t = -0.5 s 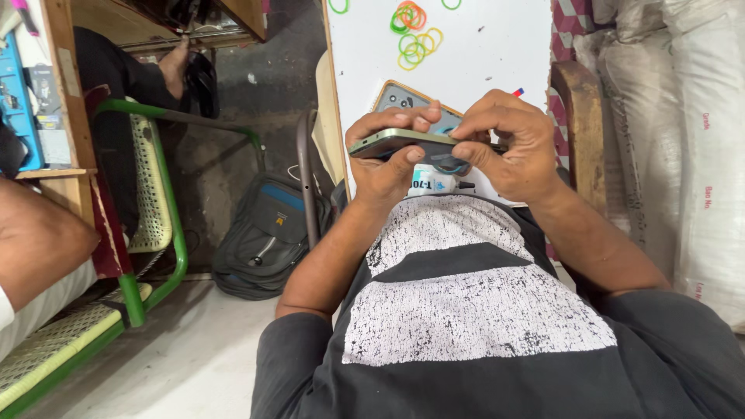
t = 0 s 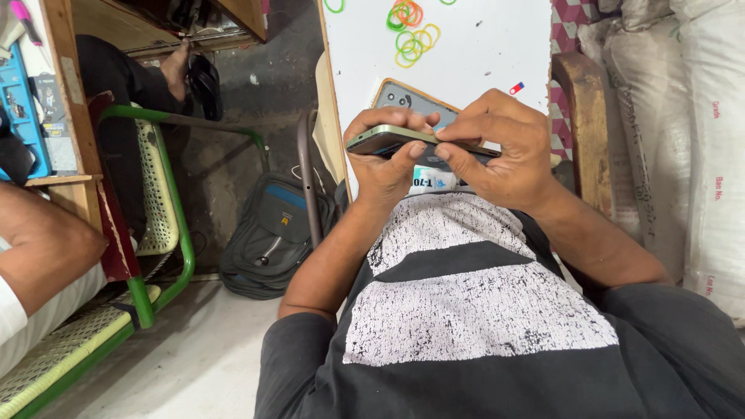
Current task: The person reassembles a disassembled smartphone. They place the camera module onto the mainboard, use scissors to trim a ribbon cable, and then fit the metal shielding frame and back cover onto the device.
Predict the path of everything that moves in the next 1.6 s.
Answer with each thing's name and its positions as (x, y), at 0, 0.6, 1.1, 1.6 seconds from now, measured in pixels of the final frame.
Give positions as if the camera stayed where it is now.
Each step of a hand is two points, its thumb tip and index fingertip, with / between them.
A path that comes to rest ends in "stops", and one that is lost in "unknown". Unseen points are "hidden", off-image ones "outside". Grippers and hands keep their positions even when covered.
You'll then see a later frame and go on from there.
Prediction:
green-edged smartphone: (421, 142) (413, 141) (407, 149) (407, 150)
left hand: (419, 148)/(401, 124) (420, 141)/(388, 120) (400, 155)/(386, 129) (372, 138)/(366, 118)
right hand: (436, 150)/(443, 132) (429, 144)/(432, 131) (419, 155)/(418, 137) (422, 166)/(414, 141)

